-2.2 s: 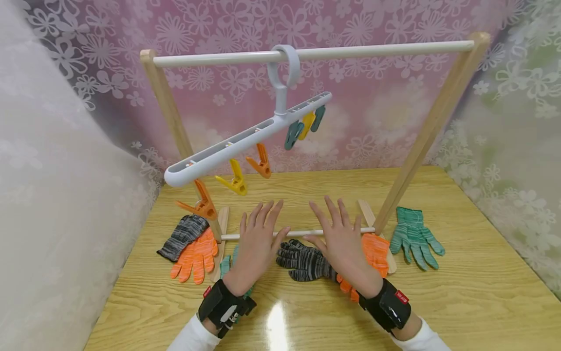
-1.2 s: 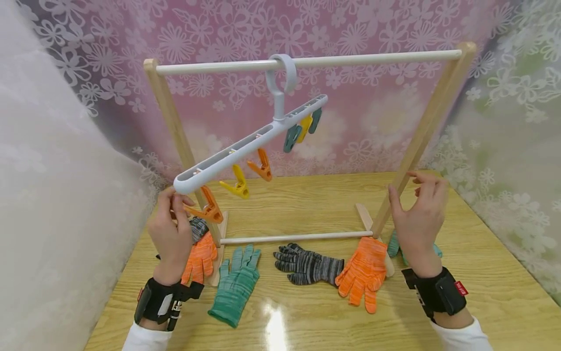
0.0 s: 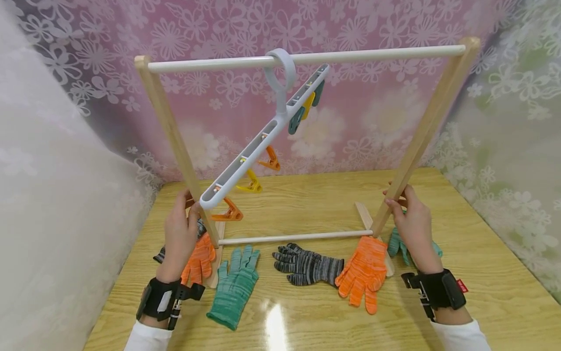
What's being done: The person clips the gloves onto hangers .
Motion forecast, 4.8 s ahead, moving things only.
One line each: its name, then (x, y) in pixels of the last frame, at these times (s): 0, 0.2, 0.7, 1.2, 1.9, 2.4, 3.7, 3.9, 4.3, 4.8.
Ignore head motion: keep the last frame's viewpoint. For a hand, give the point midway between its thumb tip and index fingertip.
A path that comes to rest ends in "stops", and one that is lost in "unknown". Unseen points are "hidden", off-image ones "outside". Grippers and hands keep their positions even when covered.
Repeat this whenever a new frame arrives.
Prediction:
wooden rack with white rails: (309, 59) (309, 58) (306, 57) (306, 55) (304, 51) (303, 50) (302, 45) stops
left hand: (202, 196) (202, 195) (203, 194) (205, 188) (207, 182) (206, 179) (210, 170) stops
right hand: (392, 191) (391, 191) (390, 188) (388, 185) (385, 182) (382, 179) (379, 171) stops

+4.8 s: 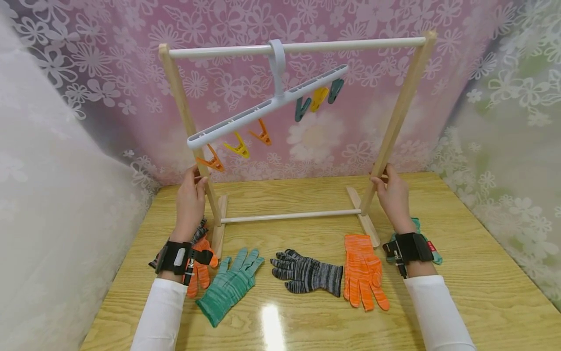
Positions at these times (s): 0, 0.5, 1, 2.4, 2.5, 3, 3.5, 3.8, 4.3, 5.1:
wooden rack with white rails: (299, 48) (298, 45) (298, 43) (298, 45) (298, 44) (293, 44) (280, 44) stops
pale gray hanger with colored clips: (279, 99) (279, 99) (279, 99) (279, 99) (279, 99) (279, 99) (275, 101) (274, 100) (282, 100) (293, 99)
left hand: (209, 170) (209, 169) (211, 166) (212, 166) (212, 167) (181, 142) (189, 119) (192, 124) (212, 129) (244, 146)
right hand: (376, 172) (376, 170) (375, 168) (374, 167) (374, 167) (377, 163) (379, 170) (383, 174) (379, 176) (368, 180)

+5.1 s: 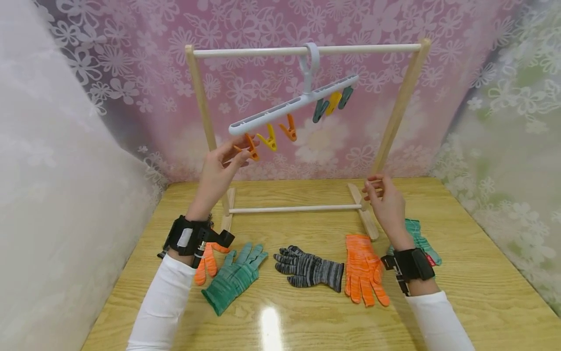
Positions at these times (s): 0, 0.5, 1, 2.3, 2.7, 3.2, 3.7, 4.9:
green knit glove: (416, 241) (416, 241) (416, 241) (409, 259) (402, 278) (402, 275) (402, 275) (400, 258)
left hand: (255, 143) (254, 142) (261, 147) (259, 146) (265, 153) stops
right hand: (371, 181) (372, 188) (375, 210) (396, 257) (390, 268) (401, 244) (401, 248) (402, 232)

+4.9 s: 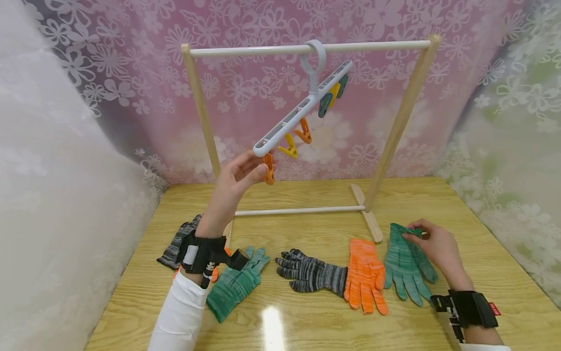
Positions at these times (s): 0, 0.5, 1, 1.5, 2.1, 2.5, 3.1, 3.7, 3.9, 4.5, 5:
green knit glove: (407, 260) (406, 245) (398, 225) (372, 222) (328, 218) (313, 219) (296, 219) (291, 218) (290, 218) (292, 214) (293, 213)
left hand: (271, 158) (271, 159) (270, 158) (271, 157) (272, 157) (273, 158) (276, 158) (277, 156) (277, 155) (280, 152) (281, 154)
right hand: (408, 233) (410, 217) (403, 202) (378, 196) (333, 192) (316, 194) (300, 193) (293, 190) (292, 190) (294, 185) (295, 184)

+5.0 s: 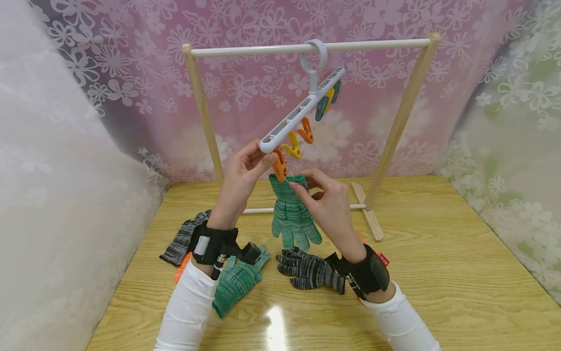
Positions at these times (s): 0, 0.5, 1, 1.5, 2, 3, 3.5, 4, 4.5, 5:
left hand: (282, 152) (282, 153) (282, 154) (282, 155) (282, 155) (279, 158) (277, 160) (272, 157) (272, 146) (290, 143)
right hand: (296, 182) (296, 181) (296, 178) (296, 177) (295, 174) (292, 179) (293, 182) (292, 191) (294, 194) (295, 195)

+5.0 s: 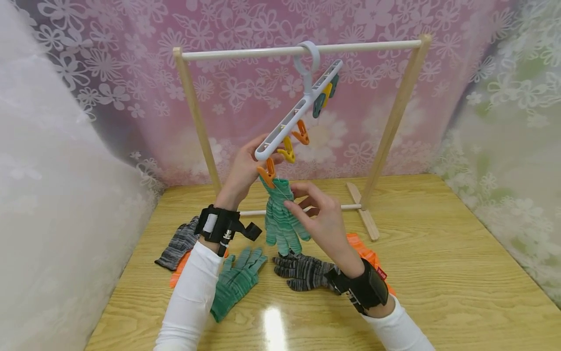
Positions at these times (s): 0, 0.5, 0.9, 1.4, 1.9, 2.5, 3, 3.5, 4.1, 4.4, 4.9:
green knit glove: (283, 214) (282, 208) (296, 208) stops
orange knit glove: (366, 258) (366, 258) (366, 258) (366, 258) (365, 272) (364, 271) (359, 262) (359, 257) (357, 248) (359, 241) (357, 225)
left hand: (284, 145) (282, 144) (286, 144) (295, 144) (296, 148) (296, 149) (296, 149) (294, 150) (296, 149) stops
right hand: (290, 197) (300, 208) (335, 204) (350, 226) (353, 239) (354, 242) (356, 232) (356, 230) (356, 217) (361, 208) (362, 197)

